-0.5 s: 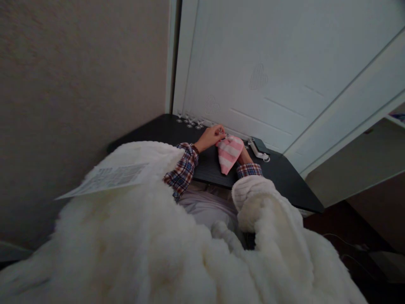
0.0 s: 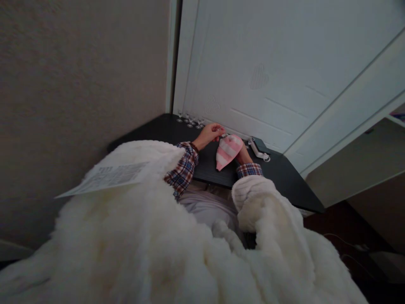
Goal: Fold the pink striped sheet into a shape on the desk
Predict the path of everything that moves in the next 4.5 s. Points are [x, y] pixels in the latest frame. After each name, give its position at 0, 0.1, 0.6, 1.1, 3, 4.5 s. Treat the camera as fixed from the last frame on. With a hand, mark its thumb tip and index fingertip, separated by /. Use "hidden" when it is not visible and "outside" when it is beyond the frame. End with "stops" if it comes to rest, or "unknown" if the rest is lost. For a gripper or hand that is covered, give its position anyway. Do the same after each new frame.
pink striped cloth: [228, 151] [228, 151] [223, 149] [222, 152] [223, 155] [218, 153]
left hand: [225, 132]/[223, 132] [225, 132]/[224, 132] [227, 132]/[225, 133] [227, 134]/[226, 134] [223, 143]/[225, 140] [220, 142]/[222, 140]

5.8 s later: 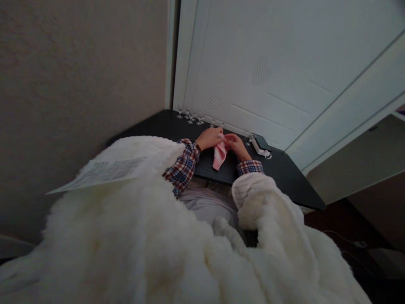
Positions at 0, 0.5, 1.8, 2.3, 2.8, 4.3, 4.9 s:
right hand: [223, 140]/[225, 138] [226, 140]/[227, 139] [227, 136]/[228, 134] [229, 137]/[227, 139] [230, 136]/[229, 140] [228, 131]/[229, 140] [228, 135]/[227, 139]

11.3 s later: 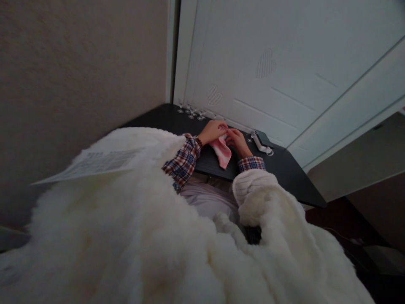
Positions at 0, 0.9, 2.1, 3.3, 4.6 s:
pink striped cloth: [222, 150] [222, 149] [223, 149] [224, 148] [231, 146]
left hand: [226, 130]/[227, 130] [227, 131]/[227, 130] [226, 124]/[225, 125] [221, 117]/[220, 120] [228, 130]/[226, 131]
right hand: [227, 130]/[226, 132] [226, 131]/[226, 135] [227, 132]/[226, 135] [225, 131]/[223, 133] [235, 125]/[230, 135]

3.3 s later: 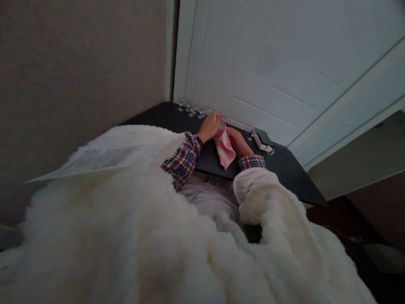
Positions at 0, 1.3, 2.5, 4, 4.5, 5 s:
left hand: [221, 115]/[221, 119] [228, 129]/[226, 129] [229, 127]/[227, 129] [228, 127]/[227, 129] [228, 129]/[229, 127] [231, 127]/[228, 131]
right hand: [225, 130]/[223, 132] [235, 124]/[231, 134] stops

